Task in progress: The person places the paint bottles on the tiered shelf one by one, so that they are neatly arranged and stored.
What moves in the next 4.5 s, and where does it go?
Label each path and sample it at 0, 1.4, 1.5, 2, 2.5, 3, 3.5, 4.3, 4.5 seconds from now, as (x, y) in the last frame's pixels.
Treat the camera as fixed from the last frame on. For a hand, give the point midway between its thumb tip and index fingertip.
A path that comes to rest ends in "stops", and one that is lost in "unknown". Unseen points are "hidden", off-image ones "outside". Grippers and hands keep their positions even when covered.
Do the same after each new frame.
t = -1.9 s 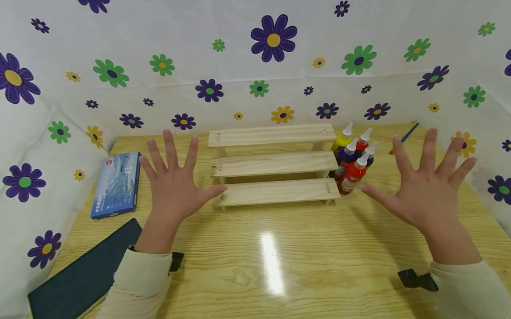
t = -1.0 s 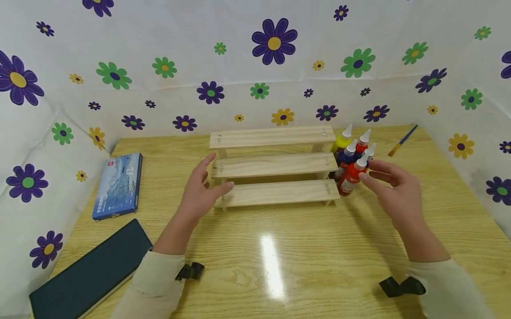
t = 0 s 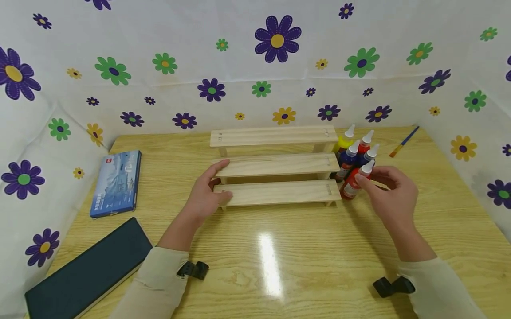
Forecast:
red paint bottle: (355, 182) (358, 188) (358, 188) (361, 185) (356, 177) (344, 165) (327, 150) (278, 122) (266, 120)
right hand: (361, 173) (364, 178) (365, 178) (366, 176) (364, 166) (352, 152) (333, 135) (281, 105) (269, 102)

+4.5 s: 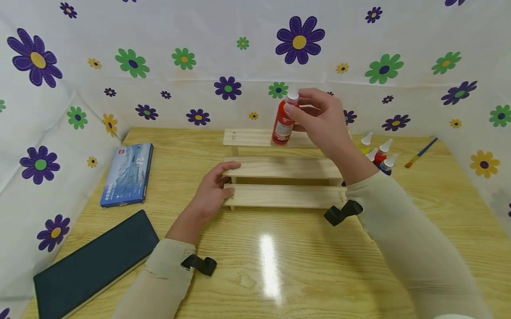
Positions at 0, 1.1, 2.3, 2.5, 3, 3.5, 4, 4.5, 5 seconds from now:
red paint bottle: (284, 121) (246, 120) stops
dark blue paint bottle: (383, 169) (383, 169) (383, 169) (383, 169) (383, 169) (383, 169) (383, 169) (383, 169) (382, 182)
right hand: (288, 104) (244, 101) (286, 97) (303, 96) (356, 100) (395, 119) (400, 145) (389, 160) (386, 165)

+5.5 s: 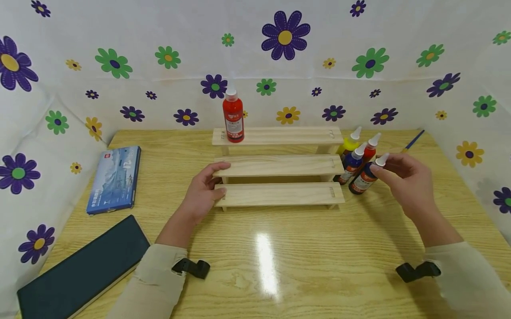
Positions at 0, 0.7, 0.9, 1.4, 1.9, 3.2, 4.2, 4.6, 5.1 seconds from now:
dark blue paint bottle: (366, 177) (366, 178) (367, 178) (371, 176) (376, 167) (335, 117) (326, 117) stops
right hand: (373, 163) (372, 167) (374, 167) (381, 164) (386, 156) (343, 97) (334, 96) (354, 106) (374, 135)

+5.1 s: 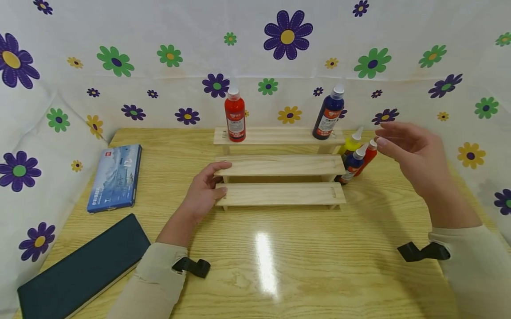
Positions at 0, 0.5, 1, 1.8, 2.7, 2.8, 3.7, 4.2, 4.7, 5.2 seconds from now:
blue paint bottle: (353, 166) (353, 166) (353, 166) (353, 170) (361, 175) (363, 176) (350, 163) (322, 150) (283, 139) (254, 144)
right hand: (376, 135) (364, 157) (359, 156) (353, 161) (364, 165) (367, 165) (358, 151) (327, 136) (286, 124) (253, 129)

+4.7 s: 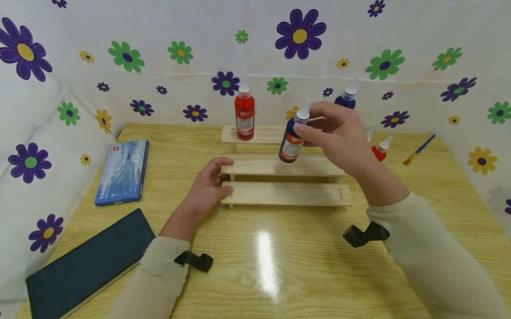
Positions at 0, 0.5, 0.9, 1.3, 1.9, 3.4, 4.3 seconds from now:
blue paint bottle: (293, 139) (263, 143) (251, 146) (246, 148) stops
red paint bottle: (378, 153) (378, 153) (378, 153) (378, 153) (378, 153) (378, 153) (373, 162)
right hand: (297, 124) (263, 128) (250, 133) (244, 134) (263, 144) (388, 160) (379, 147)

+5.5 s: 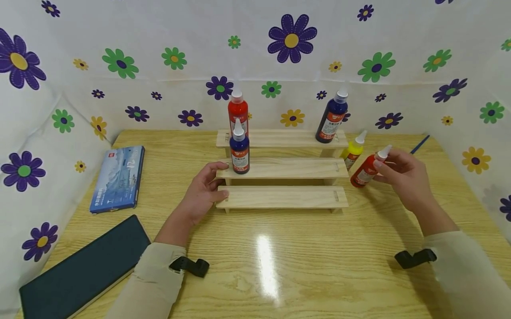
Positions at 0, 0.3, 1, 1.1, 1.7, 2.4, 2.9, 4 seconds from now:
red paint bottle: (368, 170) (371, 169) (365, 156) (359, 155) (334, 153) stops
right hand: (372, 159) (377, 159) (377, 144) (370, 142) (342, 140) (347, 137) (369, 132) (351, 145)

